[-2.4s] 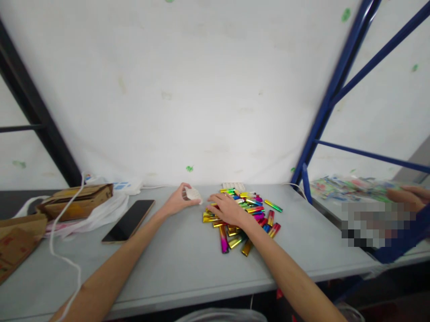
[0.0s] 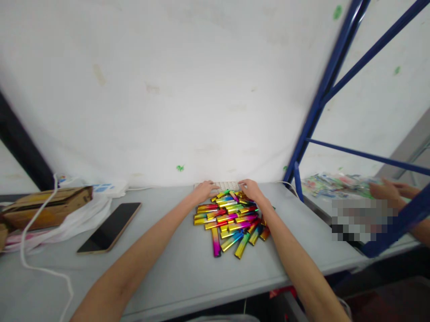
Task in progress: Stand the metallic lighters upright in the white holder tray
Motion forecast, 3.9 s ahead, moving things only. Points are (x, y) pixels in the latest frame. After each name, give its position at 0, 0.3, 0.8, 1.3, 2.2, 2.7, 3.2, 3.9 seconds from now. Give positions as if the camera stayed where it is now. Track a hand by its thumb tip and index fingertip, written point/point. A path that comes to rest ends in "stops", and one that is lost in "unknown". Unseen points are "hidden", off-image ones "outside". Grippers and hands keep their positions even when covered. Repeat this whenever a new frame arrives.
white holder tray: (205, 186) (205, 186) (203, 187) (199, 190) (156, 214) (176, 225) (173, 225) (191, 219)
white holder tray: (229, 186) (229, 186) (228, 186) (214, 192) (186, 203) (180, 206) (194, 204) (194, 204)
left hand: (219, 193)/(220, 189) (219, 190)/(220, 187) (217, 191)/(217, 189) (213, 195)/(214, 192) (173, 218)/(175, 205) (177, 235)/(180, 216) (171, 237)/(176, 213) (190, 231)/(193, 211)

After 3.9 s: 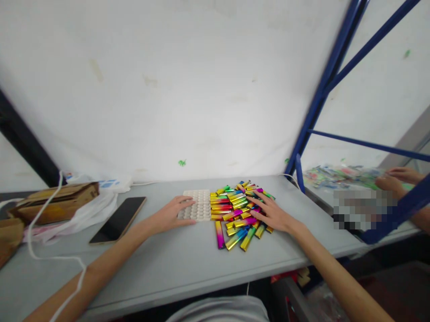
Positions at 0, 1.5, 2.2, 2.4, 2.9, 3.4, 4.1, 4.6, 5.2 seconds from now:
red and gold lighter: hidden hidden hidden (227, 197) (209, 187) (206, 187) (198, 190) (187, 192) (186, 191)
left hand: (194, 223)/(196, 205) (185, 232)/(190, 204) (185, 229)/(188, 208) stops
right hand: (253, 215)/(248, 198) (221, 169)/(219, 175) (227, 200)/(225, 196) (225, 201)/(225, 200) (209, 180)/(208, 183) (198, 182)/(205, 194) (193, 187)/(197, 194) (185, 194)/(188, 193) (234, 192)/(233, 190)

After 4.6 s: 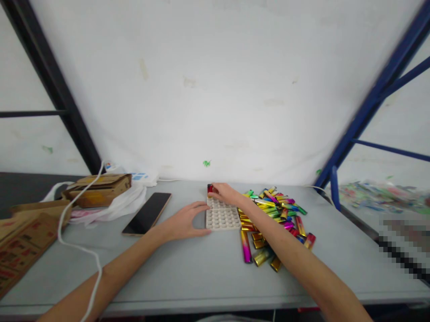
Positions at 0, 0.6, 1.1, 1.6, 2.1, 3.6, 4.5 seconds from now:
silver and gold lighter: hidden hidden (261, 198) (245, 178) (240, 190) (215, 191) (216, 192)
right hand: (208, 193)/(211, 193) (262, 199)/(260, 196) (257, 198)/(261, 199) (243, 172)/(239, 177) (237, 184)/(241, 195) (215, 189)/(215, 188) (267, 209)/(265, 210)

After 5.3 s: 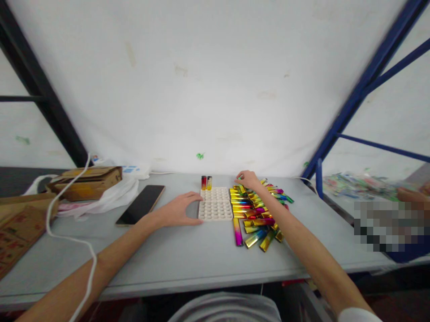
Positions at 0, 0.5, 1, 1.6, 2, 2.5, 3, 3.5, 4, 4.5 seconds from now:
green and gold lighter: (240, 178) (233, 184) (235, 181) (225, 182) (217, 181) stops
blue and gold lighter: hidden hidden hidden hidden hidden hidden hidden (246, 195) (232, 182) (235, 182)
right hand: (235, 180)/(237, 179) (226, 178)/(224, 178) (226, 177)/(232, 187) (221, 178)/(221, 184) (215, 178)/(220, 186) (219, 187)/(219, 185) (245, 199)/(244, 199) (247, 203)/(245, 200) (230, 176)/(228, 177) (227, 179)/(233, 188)

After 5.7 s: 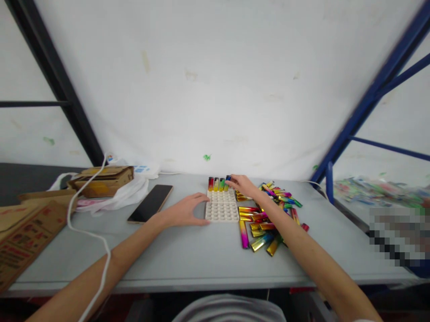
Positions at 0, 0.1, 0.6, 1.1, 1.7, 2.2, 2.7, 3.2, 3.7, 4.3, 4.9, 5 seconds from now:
magenta and gold lighter: (244, 235) (244, 235) (244, 235) (244, 235) (237, 221) (240, 181) (242, 185) (238, 189) (235, 183) stops
right hand: (225, 181)/(231, 186) (226, 181)/(231, 185) (224, 184)/(232, 188) (245, 202)/(244, 203) (238, 227)/(236, 221) (234, 181)/(237, 181) (234, 179)/(238, 193) (231, 184)/(235, 194) (231, 180)/(237, 187) (233, 183)/(238, 189) (231, 189)/(235, 192) (231, 189)/(234, 192)

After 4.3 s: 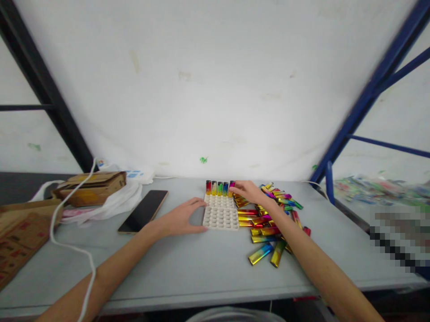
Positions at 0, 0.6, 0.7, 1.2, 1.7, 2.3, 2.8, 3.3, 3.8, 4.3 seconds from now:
left hand: (206, 230)/(209, 207) (204, 231)/(211, 206) (206, 233)/(211, 210) (209, 227)/(209, 206) (210, 225)/(210, 206) (211, 226)/(210, 206) (213, 226)/(210, 207) (214, 226)/(210, 207) (215, 226)/(212, 206) (217, 228)/(212, 207)
right hand: (230, 187)/(236, 193) (229, 193)/(233, 196) (229, 193)/(232, 196) (229, 193)/(230, 195) (229, 194)/(231, 195) (257, 190)/(249, 190) (285, 215)/(271, 209) (276, 212)/(265, 212) (266, 219)/(260, 215) (243, 188)/(243, 190)

